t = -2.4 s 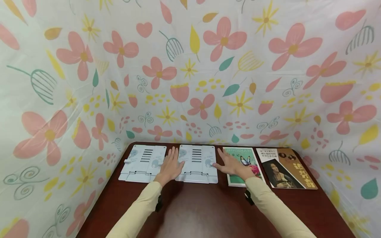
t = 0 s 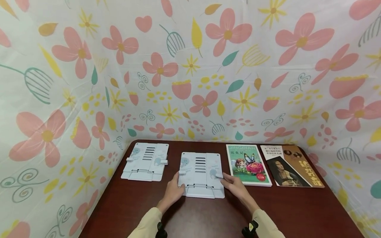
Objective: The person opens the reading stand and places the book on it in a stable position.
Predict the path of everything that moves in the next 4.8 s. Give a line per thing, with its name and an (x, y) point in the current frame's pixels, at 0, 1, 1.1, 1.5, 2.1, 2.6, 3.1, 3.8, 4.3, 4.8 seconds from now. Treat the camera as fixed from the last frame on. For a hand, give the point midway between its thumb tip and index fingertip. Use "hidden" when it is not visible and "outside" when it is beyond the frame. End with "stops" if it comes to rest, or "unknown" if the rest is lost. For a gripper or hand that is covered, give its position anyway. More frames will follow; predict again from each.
left hand: (187, 177) (187, 165) (188, 165) (188, 166) (187, 166) (188, 166) (188, 165) (187, 164) (184, 156) (181, 157)
right hand: (228, 177) (222, 193) (221, 194) (223, 198) (222, 197) (222, 197) (227, 179) (228, 170) (229, 158) (231, 156)

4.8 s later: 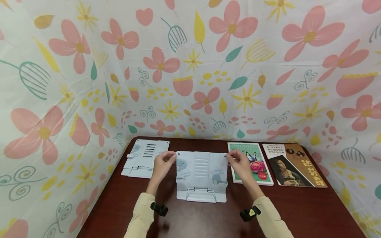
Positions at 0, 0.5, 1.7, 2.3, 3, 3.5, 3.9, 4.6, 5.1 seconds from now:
pale blue folding reading stand: (202, 176) (202, 180) (202, 189) (200, 188) (199, 187) (199, 186) (199, 186) (200, 187) (202, 188)
left hand: (182, 155) (181, 165) (180, 164) (191, 154) (200, 152) (203, 151) (203, 152) (203, 153) (210, 154)
right hand: (233, 155) (236, 165) (233, 192) (216, 184) (208, 177) (204, 176) (217, 192) (232, 198) (233, 202)

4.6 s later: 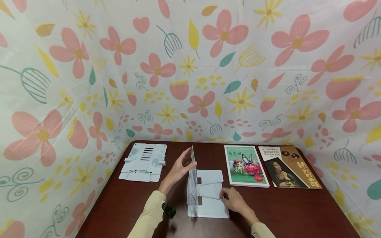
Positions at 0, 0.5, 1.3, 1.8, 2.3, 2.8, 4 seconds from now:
pale blue folding reading stand: (196, 188) (198, 189) (208, 189) (210, 189) (209, 185) (209, 186) (198, 178)
left hand: (199, 155) (205, 156) (222, 160) (225, 160) (214, 159) (211, 162) (187, 160)
right hand: (228, 199) (229, 203) (230, 203) (230, 203) (217, 212) (215, 206) (223, 193)

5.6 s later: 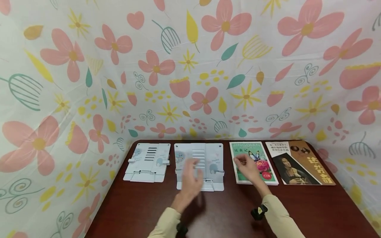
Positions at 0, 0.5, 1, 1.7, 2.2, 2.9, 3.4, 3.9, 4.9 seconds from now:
green book with butterfly cover: (253, 162) (252, 162) (255, 164) (263, 162) (263, 157) (230, 136) (207, 135) (201, 143) (200, 159)
left hand: (206, 165) (251, 178) (246, 174) (257, 173) (247, 164) (212, 144) (194, 145) (189, 154) (189, 167)
right hand: (242, 159) (270, 174) (279, 175) (282, 181) (278, 172) (250, 153) (231, 146) (224, 152) (223, 166)

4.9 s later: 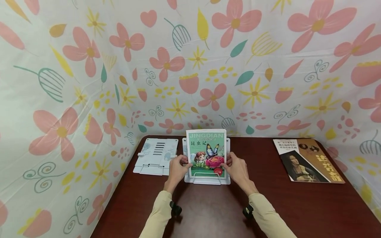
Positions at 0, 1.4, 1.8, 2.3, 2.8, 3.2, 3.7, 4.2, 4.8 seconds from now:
pale blue folding reading stand: (207, 163) (216, 159) (225, 154) (241, 151) (251, 147) stops
green book with butterfly cover: (207, 155) (216, 152) (226, 149) (241, 144) (252, 141) stops
left hand: (197, 162) (200, 171) (209, 168) (226, 166) (237, 164) (236, 167) (219, 173) (161, 160) (142, 164)
right hand: (230, 162) (241, 175) (249, 175) (263, 172) (274, 169) (272, 170) (245, 175) (202, 169) (176, 173)

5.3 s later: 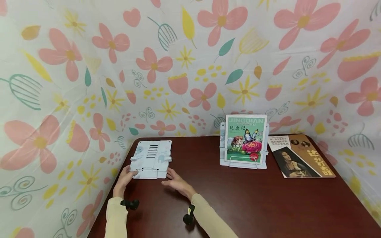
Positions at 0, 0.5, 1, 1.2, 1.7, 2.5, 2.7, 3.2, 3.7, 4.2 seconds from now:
pale blue folding reading stand: (151, 159) (155, 161) (167, 163) (172, 164) (182, 168) (198, 177) stops
left hand: (139, 168) (144, 170) (151, 172) (155, 174) (165, 180) (181, 185) (181, 180) (186, 164) stops
right hand: (171, 175) (177, 177) (193, 179) (199, 180) (212, 184) (232, 191) (231, 189) (220, 193) (220, 194) (220, 197)

